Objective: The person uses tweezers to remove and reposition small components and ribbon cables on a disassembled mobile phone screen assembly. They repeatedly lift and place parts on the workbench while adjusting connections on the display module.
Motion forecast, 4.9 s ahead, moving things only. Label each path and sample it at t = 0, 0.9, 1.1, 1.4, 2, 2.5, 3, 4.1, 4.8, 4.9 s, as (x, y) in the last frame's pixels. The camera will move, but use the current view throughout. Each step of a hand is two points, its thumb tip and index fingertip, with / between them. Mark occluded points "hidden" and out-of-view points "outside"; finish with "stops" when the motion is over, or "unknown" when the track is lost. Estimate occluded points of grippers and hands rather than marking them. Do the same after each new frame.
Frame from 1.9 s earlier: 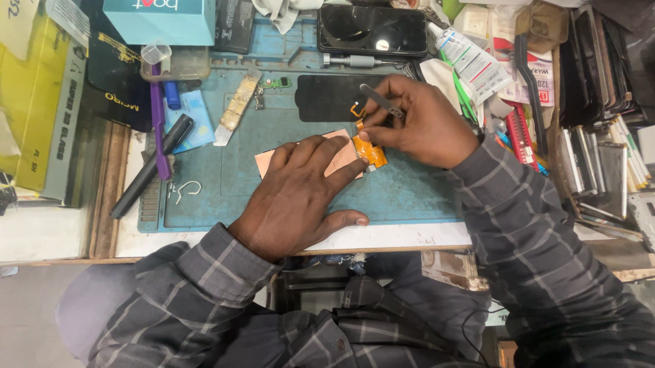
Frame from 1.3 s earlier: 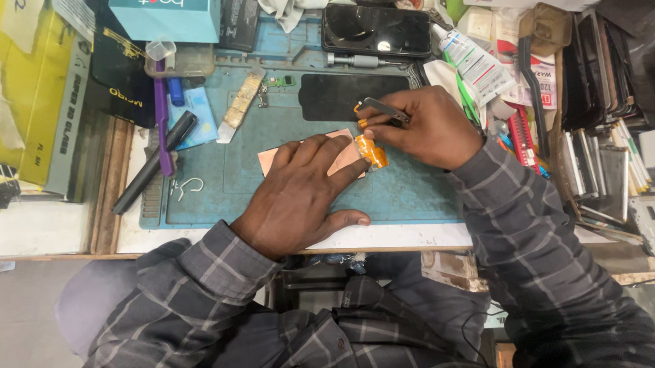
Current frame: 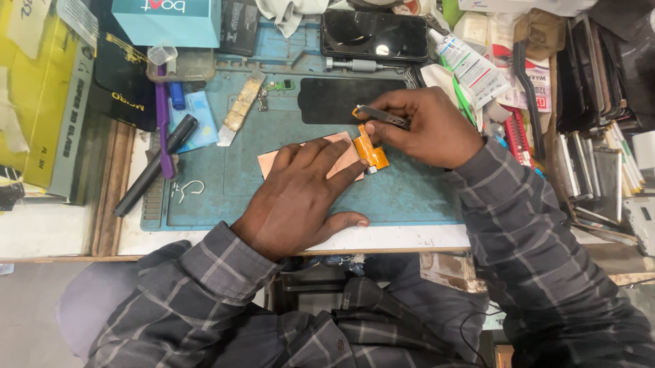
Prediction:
metal tweezers: (385, 117) (387, 139) (385, 144) (385, 134) (374, 144) (368, 147) (371, 140) (368, 148) (381, 133) (378, 136)
left hand: (366, 226)/(361, 164) (351, 198)/(343, 146) (350, 196)/(350, 147) (348, 198)/(346, 158) (345, 190)/(346, 157) (348, 191)/(348, 154) (353, 207)/(338, 175) (356, 213)/(338, 166) (348, 188)/(336, 132) (346, 191)/(332, 132)
right hand: (369, 130)/(361, 114) (363, 149)/(347, 132) (380, 152)/(356, 140) (369, 154)/(365, 136) (368, 165)/(355, 138) (358, 173)/(354, 141) (358, 151)/(350, 139) (378, 149)/(356, 143) (384, 139)/(368, 129) (382, 144)/(367, 134)

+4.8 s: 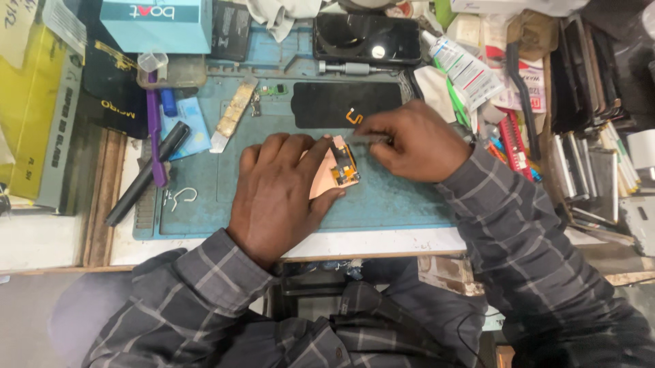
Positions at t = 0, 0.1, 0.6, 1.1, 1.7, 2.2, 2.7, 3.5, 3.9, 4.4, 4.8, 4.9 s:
metal tweezers: (372, 139) (370, 142) (368, 154) (368, 125) (379, 147) (378, 146) (386, 157) (390, 159) (384, 163) (378, 166) stops
left hand: (340, 194)/(328, 139) (339, 196)/(324, 139) (339, 194)/(324, 143) (339, 197)/(328, 150) (342, 195)/(337, 156) stops
right hand: (375, 144)/(360, 135) (374, 149)/(359, 140) (379, 156)/(355, 150) (364, 135)/(351, 107) (381, 154)/(366, 142) (379, 153)/(366, 141) (388, 170)/(373, 157) (389, 169)/(386, 158) (380, 177)/(378, 165) (374, 181)/(366, 167) (370, 184)/(362, 170) (370, 184)/(362, 170)

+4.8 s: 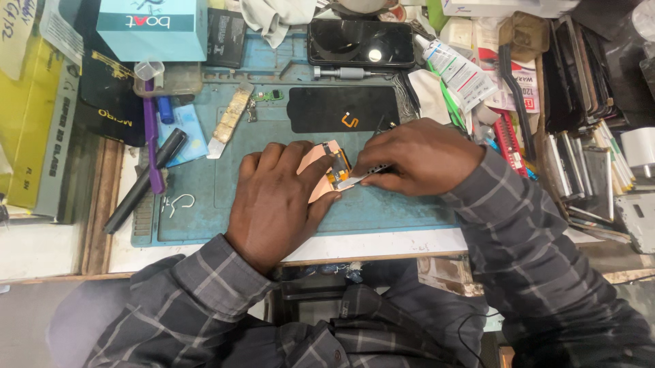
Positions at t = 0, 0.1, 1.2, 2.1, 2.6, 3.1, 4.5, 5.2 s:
metal tweezers: (372, 172) (373, 172) (376, 163) (405, 98) (402, 113) (397, 142) (396, 118) (388, 123)
left hand: (336, 199)/(331, 156) (336, 199)/(331, 156) (337, 202)/(325, 153) (337, 202)/(327, 157) (338, 201)/(329, 158) (336, 202)/(327, 157) (343, 202)/(338, 168) (349, 190)/(338, 186)
right hand: (367, 187)/(359, 172) (367, 187)/(359, 172) (376, 170)/(359, 155) (386, 97)/(384, 103) (381, 123)/(388, 136) (378, 155)/(388, 159) (372, 121)/(380, 132) (372, 117)/(373, 125)

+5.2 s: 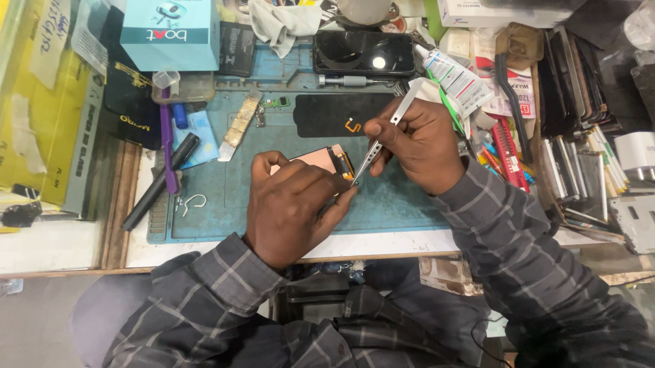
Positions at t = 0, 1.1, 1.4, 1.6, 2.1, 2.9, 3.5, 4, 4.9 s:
metal tweezers: (389, 130) (396, 119) (398, 114) (406, 114) (396, 132) (387, 136) stops
left hand: (352, 193)/(341, 189) outside outside (220, 159)/(206, 159) (248, 173)/(248, 166) (269, 165)/(262, 166) (85, 146)/(83, 153) outside outside
right hand: (373, 124)/(374, 132) (393, 102)/(390, 112) (401, 97)/(395, 108) (396, 101)/(395, 115) (370, 132)/(389, 144) (360, 145)/(379, 149) (360, 147)/(376, 151) (356, 146)/(373, 150) (355, 149)/(373, 151)

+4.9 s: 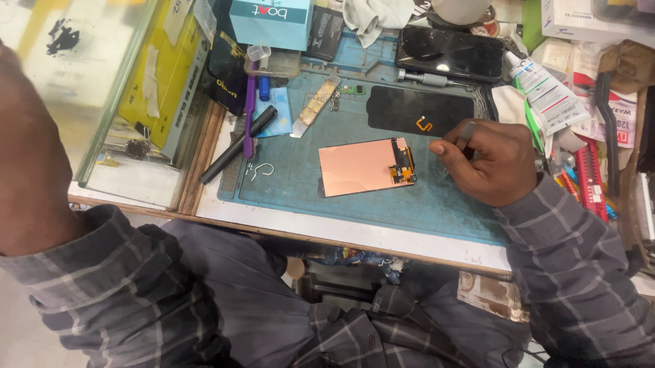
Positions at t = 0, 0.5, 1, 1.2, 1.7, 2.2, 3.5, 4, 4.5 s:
metal tweezers: (464, 139) (465, 139) (468, 138) (468, 139) (475, 144) (463, 167) (468, 145) (474, 136) (492, 118)
left hand: (27, 80)/(17, 64) (1, 94)/(20, 67) outside/(30, 71) (6, 81)/(24, 55) (397, 159)/(398, 149) (423, 199)/(416, 178) (405, 175)/(394, 172) (384, 182)/(376, 155) (383, 189)/(381, 155)
right hand: (432, 145)/(448, 151) (434, 146)/(449, 152) (435, 144)/(452, 152) (436, 144)/(451, 152) (444, 149)/(455, 154) (450, 182)/(443, 165) (441, 159)/(437, 149) (443, 142)/(444, 136) (464, 124)/(462, 123)

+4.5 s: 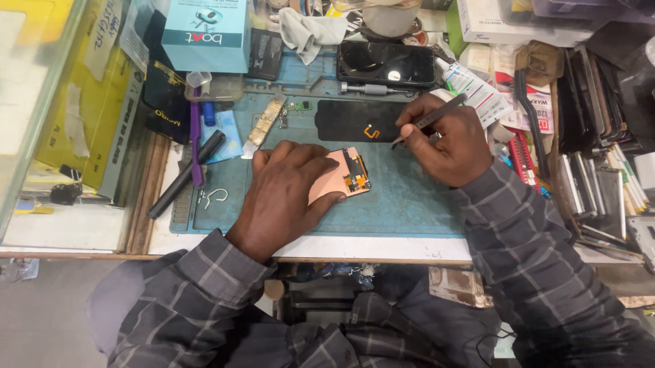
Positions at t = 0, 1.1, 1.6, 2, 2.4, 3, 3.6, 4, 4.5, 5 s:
metal tweezers: (431, 119) (438, 113) (436, 115) (435, 116) (431, 116) (426, 129) (421, 136) (427, 128) (420, 129) (436, 118)
thin black strip: (396, 143) (396, 143) (396, 143) (396, 143) (397, 142) (393, 159) stops
small black and silver phone component: hidden (406, 146) (406, 146) (406, 146) (407, 146) (401, 166) stops
right hand: (407, 127)/(406, 126) (419, 121)/(420, 123) (416, 123)/(418, 124) (414, 125)/(418, 126) (411, 126)/(415, 128) (401, 145)/(404, 147) (399, 155)/(400, 151) (400, 146)/(402, 146) (395, 148)/(398, 153) (411, 136)/(408, 133)

